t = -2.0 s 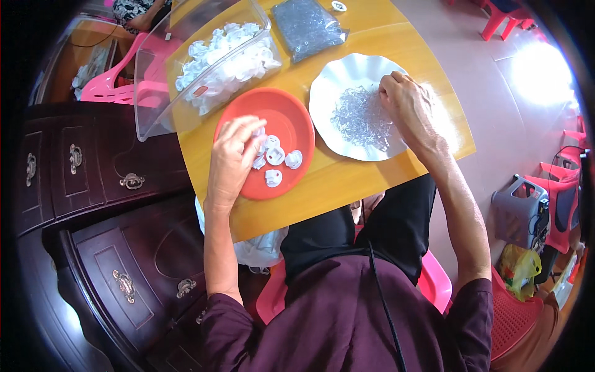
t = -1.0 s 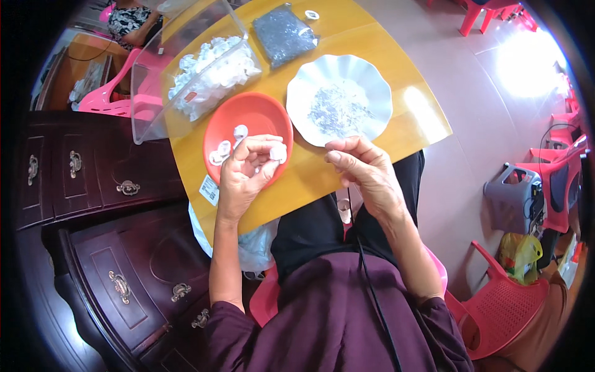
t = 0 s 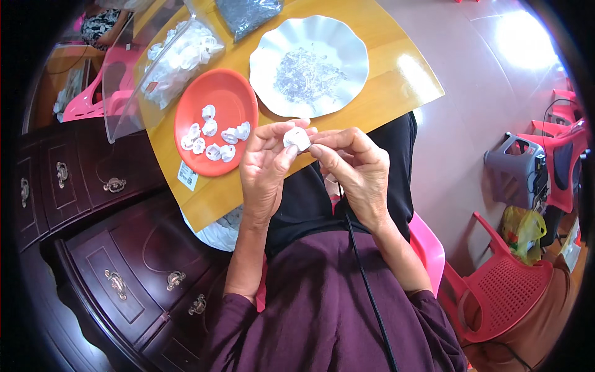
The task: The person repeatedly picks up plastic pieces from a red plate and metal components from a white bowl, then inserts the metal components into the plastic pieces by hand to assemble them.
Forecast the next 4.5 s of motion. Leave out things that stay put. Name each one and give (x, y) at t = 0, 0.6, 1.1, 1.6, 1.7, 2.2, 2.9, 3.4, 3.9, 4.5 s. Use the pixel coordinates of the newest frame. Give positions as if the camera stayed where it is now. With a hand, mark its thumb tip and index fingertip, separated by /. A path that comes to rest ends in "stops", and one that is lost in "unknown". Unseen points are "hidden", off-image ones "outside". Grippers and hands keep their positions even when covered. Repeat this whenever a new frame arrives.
white plastic piece: (297, 139) (299, 141) (305, 148) (310, 151) (311, 152) (297, 133) hidden hidden hidden hidden
white plastic piece: (208, 112) (208, 112) (208, 112) (208, 112) (208, 112) (208, 112) (208, 112) (208, 112) (210, 111) (229, 115)
small metal pin: (311, 142) (311, 144) (314, 149) (319, 151) (320, 152) (306, 136) hidden hidden hidden hidden
left hand: (293, 147)/(289, 123) (295, 150)/(292, 123) (302, 165)/(301, 133) (306, 169)/(305, 137) (307, 171)/(307, 140) (292, 146)/(291, 118) (171, 75)/(165, 59) (205, 116)/(201, 104) (215, 116)/(209, 108) (234, 123)/(230, 102)
right hand: (315, 149)/(320, 145) (314, 152)/(321, 146) (315, 156)/(322, 151) (325, 157)/(327, 154) (326, 159)/(328, 156) (314, 138)/(315, 132) (331, 58)/(331, 54) (337, 62)/(336, 60) (339, 61)/(341, 57) (314, 109)/(316, 103)

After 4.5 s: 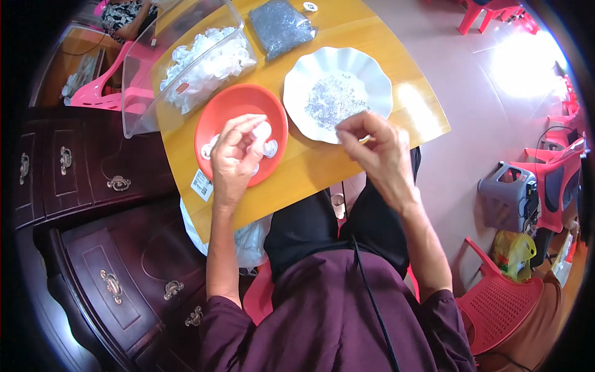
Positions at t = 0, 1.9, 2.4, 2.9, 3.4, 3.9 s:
white plastic piece: (261, 130) (319, 166) (322, 168) (326, 172) (328, 167) (330, 173)
small metal pin: (336, 128) (327, 165) (328, 166) (333, 172) (336, 168) (337, 174)
left hand: (261, 138)/(261, 118) (316, 177)/(314, 154) (316, 175)/(322, 159) (320, 178)/(325, 162) (326, 180)/(328, 155) (324, 183)/(328, 165)
right hand: (344, 136)/(345, 131) (332, 171)/(331, 165) (334, 170)/(333, 167) (338, 169)/(340, 160) (343, 172)/(344, 171) (342, 177)/(343, 182)

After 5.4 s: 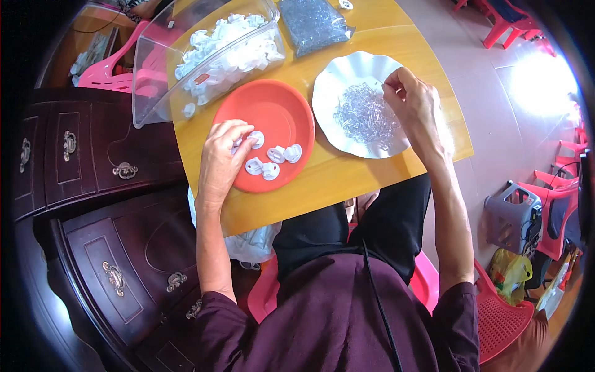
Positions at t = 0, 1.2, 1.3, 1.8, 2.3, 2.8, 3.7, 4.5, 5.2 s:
white plastic piece: (256, 139) (342, 176) (341, 178) (338, 180) (337, 180) (338, 183) (341, 188) (346, 195) (346, 197)
left hand: (252, 139)/(249, 127) (340, 192)/(340, 177) (338, 192)/(340, 179) (342, 193)/(329, 158) (342, 197)/(328, 158) unknown
right hand: (388, 93)/(393, 92) (362, 197)/(364, 192) (364, 196)/(365, 193) (364, 199)/(362, 196) (356, 198)/(356, 200) (358, 199)/(358, 202) (362, 201)/(359, 201) (370, 197)/(370, 191) (363, 202)/(365, 206)

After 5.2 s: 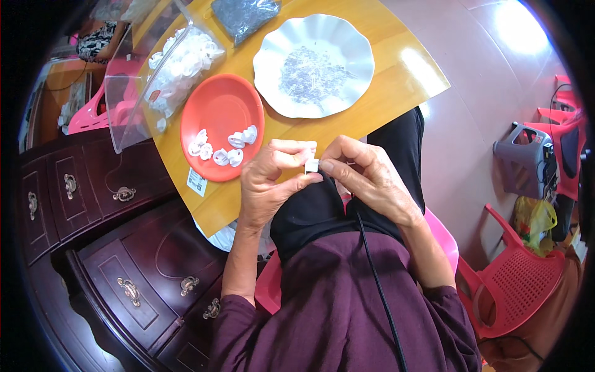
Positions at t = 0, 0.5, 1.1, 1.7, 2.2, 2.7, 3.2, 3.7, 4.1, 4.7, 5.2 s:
white plastic piece: (311, 165) (298, 151) hidden hidden hidden hidden hidden hidden hidden hidden hidden
white plastic piece: (200, 138) (200, 138) (200, 138) (203, 138) (211, 129) (271, 145) (281, 155) (281, 148) (283, 147) (285, 149) (288, 149)
small metal pin: hidden hidden hidden hidden hidden (306, 109) (292, 149) (295, 151) (297, 150) stops
left hand: (317, 179)/(306, 161) (304, 162)/(292, 145) (146, 85)/(134, 71) (212, 145)/(203, 133) (221, 136)/(210, 119) (275, 156)/(267, 130) (282, 167)/(276, 134) (288, 163)/(271, 130) (290, 163)/(274, 130) (293, 165)/(276, 132) (297, 166)/(281, 133)
right hand: (325, 164)/(330, 168) (311, 153)/(318, 153) (332, 49)/(331, 49) (333, 53)/(334, 54) (340, 54)/(342, 55) (316, 112)/(311, 107) (302, 151)/(305, 146) (301, 157)/(308, 152) (302, 156)/(308, 152) (304, 156)/(313, 153) (307, 157)/(319, 153)

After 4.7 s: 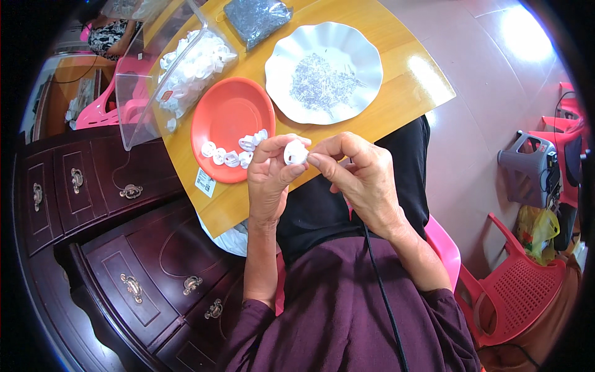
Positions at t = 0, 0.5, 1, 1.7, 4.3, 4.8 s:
white plastic piece: (296, 153) (298, 153) (302, 155) (311, 151) hidden hidden
small metal pin: (308, 154) (311, 154) (315, 154) (322, 153) hidden hidden
left hand: (303, 169)/(287, 136) (307, 169)/(292, 137) (312, 169)/(298, 138) (322, 165)/(307, 136) unknown
right hand: (314, 160)/(323, 157) (317, 161)/(328, 158) (322, 161)/(332, 157) (330, 153)/(331, 150) unknown

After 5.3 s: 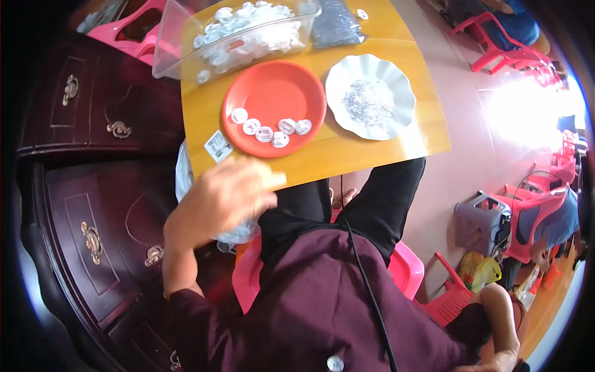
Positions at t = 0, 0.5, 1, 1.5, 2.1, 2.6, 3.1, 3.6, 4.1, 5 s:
white plastic piece: (303, 126) (303, 126) (304, 122) (305, 117) (343, 153) (354, 148) (353, 155) (363, 154) (364, 154) (363, 161)
small metal pin: hidden hidden hidden hidden hidden (381, 141) (358, 160) (369, 159) (367, 157) (363, 164)
left hand: (272, 206)/(276, 187) (300, 128)/(301, 116) (300, 127)/(294, 118) (300, 128)/(296, 113) (336, 164)/(335, 147) (349, 162)/(347, 144) (351, 167)/(348, 150) (352, 161)/(355, 142) (353, 163)/(355, 142) (352, 176)/(358, 153)
right hand: outside outside outside (394, 150)/(396, 138) (385, 144)/(384, 133) (385, 151)/(385, 145) (363, 165)/(364, 161) (373, 165)/(372, 163) (371, 163)/(370, 164) (368, 167)/(364, 163)

